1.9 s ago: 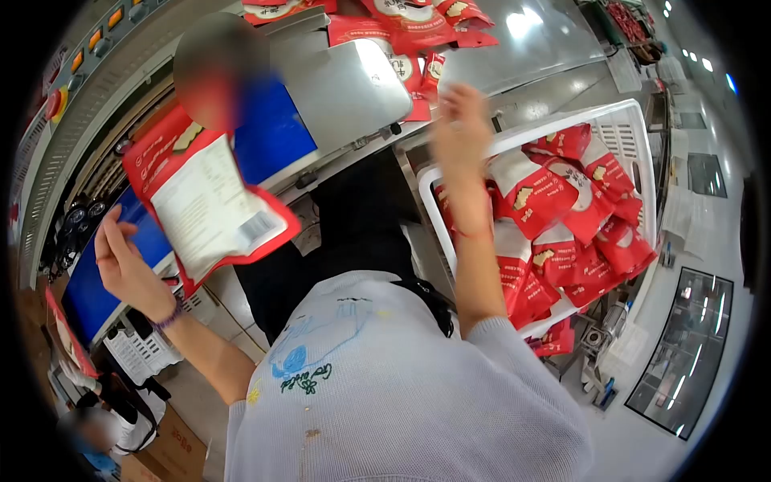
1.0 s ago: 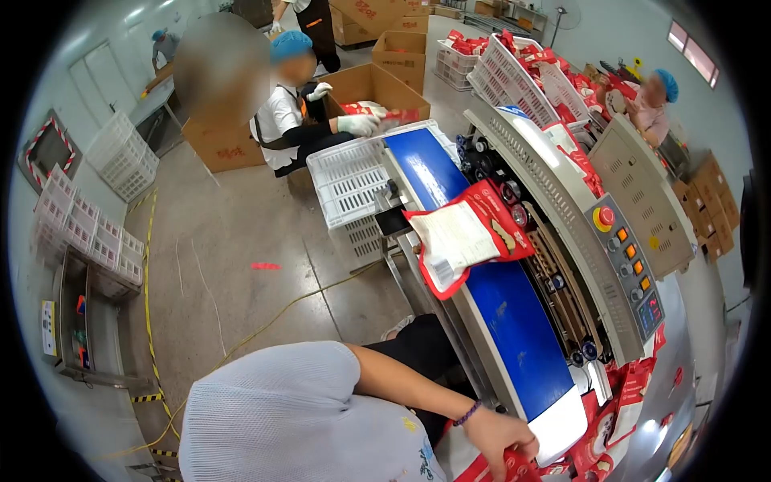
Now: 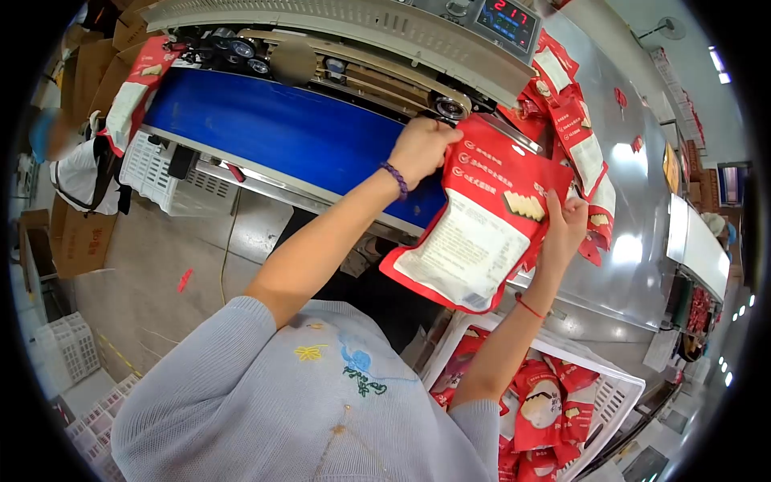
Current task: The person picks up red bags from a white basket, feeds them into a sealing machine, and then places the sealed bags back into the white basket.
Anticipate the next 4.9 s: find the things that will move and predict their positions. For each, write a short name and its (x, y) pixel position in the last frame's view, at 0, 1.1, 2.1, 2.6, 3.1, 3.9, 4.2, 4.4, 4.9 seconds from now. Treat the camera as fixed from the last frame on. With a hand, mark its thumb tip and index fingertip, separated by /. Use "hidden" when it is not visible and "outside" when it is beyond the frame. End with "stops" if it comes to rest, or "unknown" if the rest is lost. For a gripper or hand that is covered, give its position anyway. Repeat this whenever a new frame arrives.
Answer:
red snack bag: (477, 217) (366, 167) (366, 167) (366, 167) hidden hidden hidden hidden hidden
red snack bag: hidden (488, 384) (480, 245) (464, 214) (156, 94) stops
red snack bag: hidden hidden hidden hidden (478, 345) (461, 305) (455, 258) (477, 238) (471, 215)
left hand: (461, 128)/(458, 140) (422, 305)/(453, 287) (455, 186)/(455, 188) (437, 116)/(433, 121) (272, 71)/(283, 64) (440, 334)/(474, 300) (432, 229)/(433, 217) (445, 185)/(450, 180) (446, 126)/(442, 136)
right hand: (554, 189)/(564, 205) (486, 380)/(512, 375) (532, 257)/(528, 250) (536, 180)/(548, 194) (537, 303)/(518, 314) (529, 311)/(517, 282) (487, 296)/(529, 273) (536, 259)/(526, 256) (544, 190)/(557, 197)

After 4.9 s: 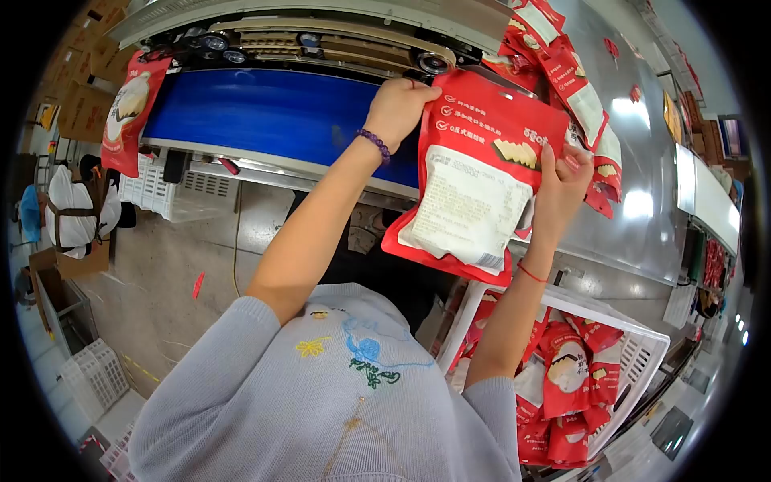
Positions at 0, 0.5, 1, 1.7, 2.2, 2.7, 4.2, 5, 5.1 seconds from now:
red snack bag: (477, 178) (391, 146) (246, 92) (246, 92) (246, 92) (246, 92) hidden hidden hidden
red snack bag: hidden hidden (498, 296) hidden (411, 326) (508, 192) (137, 110) stops
red snack bag: hidden hidden hidden hidden hidden hidden (545, 295) (501, 217) (495, 200)
left hand: (437, 88)/(435, 98) (342, 58)/(339, 61) (401, 148)/(412, 156) (425, 324)/(435, 304) (400, 239)/(417, 228) (461, 98)/(457, 109) (434, 296)/(492, 192) (450, 133)/(454, 152) (461, 121)/(458, 134)
right hand: (549, 143)/(563, 150) (483, 100)/(495, 116) (506, 300)/(519, 301) (537, 383)/(554, 323) (512, 257)/(524, 233) (557, 168)/(555, 165) (550, 286)/(546, 279) (544, 201)/(544, 192) (548, 183)/(544, 179)

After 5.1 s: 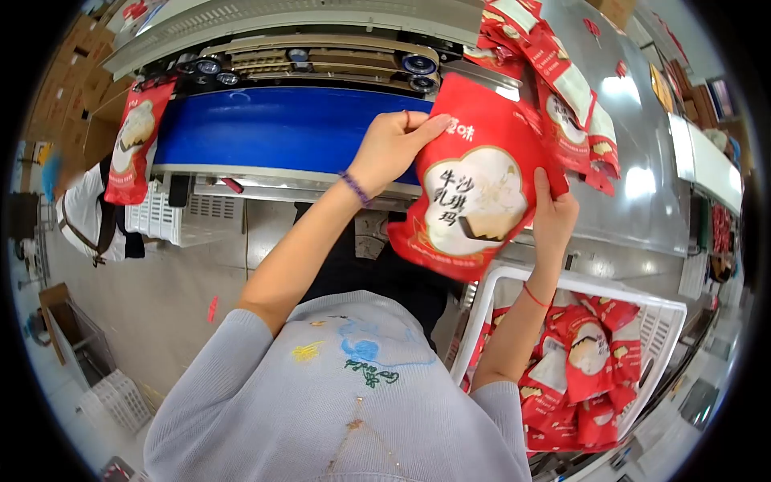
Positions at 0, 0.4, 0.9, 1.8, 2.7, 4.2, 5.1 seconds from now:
red snack bag: (476, 181) (462, 152) (434, 122) (335, 103) (335, 103) hidden hidden
red snack bag: hidden hidden hidden (592, 300) (468, 184) (137, 137) (137, 137)
red snack bag: hidden hidden hidden hidden hidden (540, 278) (475, 313)
left hand: (446, 117)/(447, 130) (426, 86)/(428, 100) (302, 85)/(311, 92) (469, 228)/(474, 230) (434, 114)/(435, 122) (359, 111)/(372, 117) (418, 269)/(434, 260)
right hand: (541, 167)/(538, 163) (535, 115)/(550, 126) (476, 88)/(483, 95) (604, 316)/(605, 311) (534, 180)/(534, 172) (564, 287)/(548, 300) (525, 323)/(506, 324)

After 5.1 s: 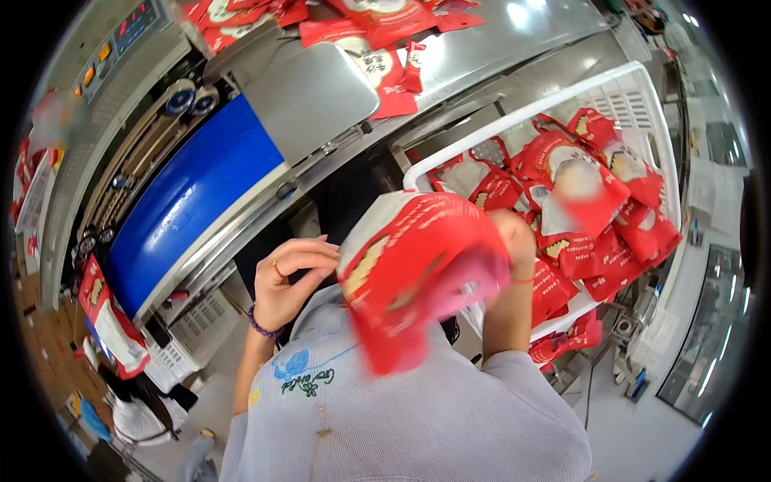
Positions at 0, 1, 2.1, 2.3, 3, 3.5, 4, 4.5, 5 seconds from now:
red snack bag: (416, 271) (446, 210) (327, 230) (335, 232) (325, 238) (342, 256) (351, 245) (337, 233) (295, 247)
left hand: (331, 274)/(333, 257) (411, 284)/(410, 249) (328, 254)/(325, 224) (329, 250)/(327, 222) (341, 248)/(340, 224) (339, 268)/(336, 238) (347, 264)/(342, 225) (347, 266)/(328, 218) (290, 251)/(286, 244)
right hand: (479, 241)/(461, 254) (449, 181)/(446, 172) (387, 249)/(394, 232) (403, 240)/(421, 238) (358, 275)/(366, 248) (372, 291)/(376, 264) (369, 257)/(381, 242) (350, 243)/(357, 229) (327, 230)/(322, 155)

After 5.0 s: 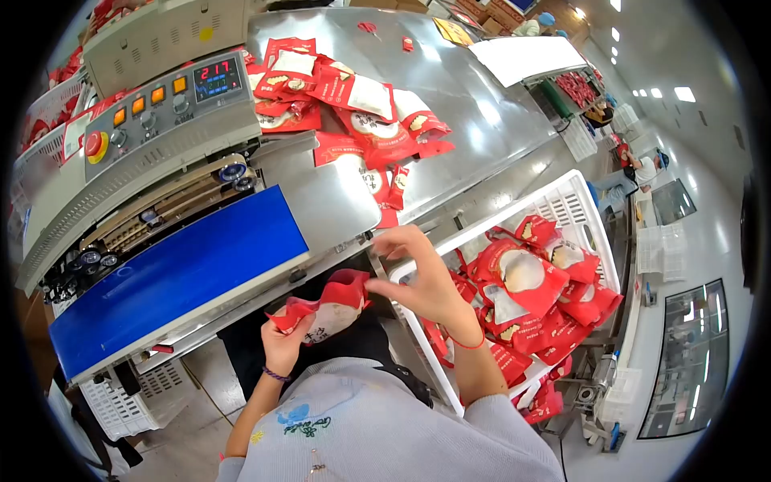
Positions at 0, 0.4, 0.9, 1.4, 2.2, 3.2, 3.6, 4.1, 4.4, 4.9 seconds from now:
red snack bag: (323, 308) (327, 292) (354, 244) (304, 248) (229, 244) (229, 244) (229, 244) (229, 244) hidden hidden
red snack bag: (520, 275) (520, 275) (520, 275) (520, 275) (524, 262) (312, 286) (355, 242) (311, 254) (270, 268) (221, 258)
left hand: (311, 314)/(308, 308) (277, 301)/(280, 290) (291, 216)/(287, 233) (238, 205)/(239, 210) (214, 260)/(224, 254) (290, 268)/(279, 265) (299, 212)/(294, 231) (242, 206)/(248, 212) (192, 222)/(194, 227) (210, 245)/(219, 243)
right hand: (373, 287)/(379, 237) (345, 286)/(342, 268) (390, 206)/(407, 226) (341, 171)/(360, 174) (549, 278)/(564, 289) (363, 269)/(361, 238) (395, 174)/(395, 171) (345, 169)/(363, 169) (291, 182)/(306, 180) (567, 255)/(560, 265)

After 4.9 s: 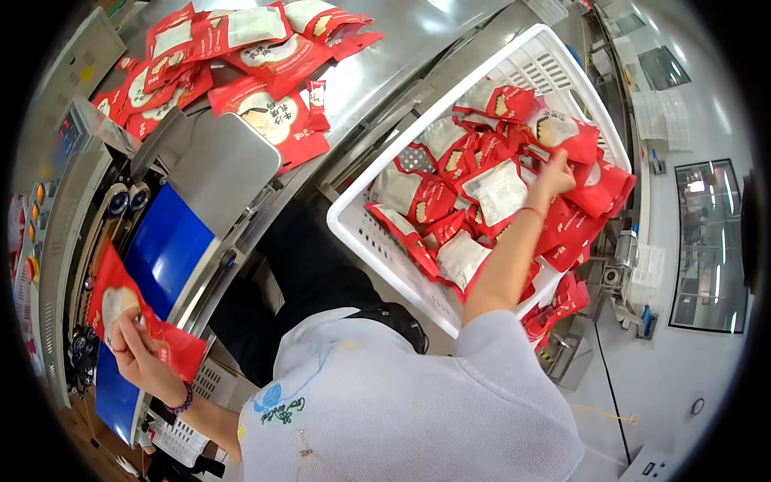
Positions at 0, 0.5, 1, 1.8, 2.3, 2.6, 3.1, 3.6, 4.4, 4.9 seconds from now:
red snack bag: (560, 135) (572, 136) (158, 331) (195, 242) (161, 293) (134, 312) stops
red snack bag: hidden hidden hidden hidden hidden hidden (563, 235) (310, 328) (252, 219) (213, 253)
left hand: (120, 317)/(128, 306) (235, 312)/(213, 279) (163, 307)/(162, 309) (158, 213)/(181, 208) (133, 252)/(145, 253) (112, 315)/(114, 304) (197, 296)/(210, 293) (305, 355)/(261, 315) (168, 222)/(184, 221) (133, 258)/(147, 256)
right hand: (563, 144)/(557, 157) (618, 160)/(624, 150) (258, 190)/(264, 188) (265, 107)/(282, 100) (193, 142)/(207, 129) (200, 139)/(213, 138) (535, 222)/(546, 223) (347, 241)/(323, 230) (243, 123)/(243, 117) (191, 161)/(206, 151)

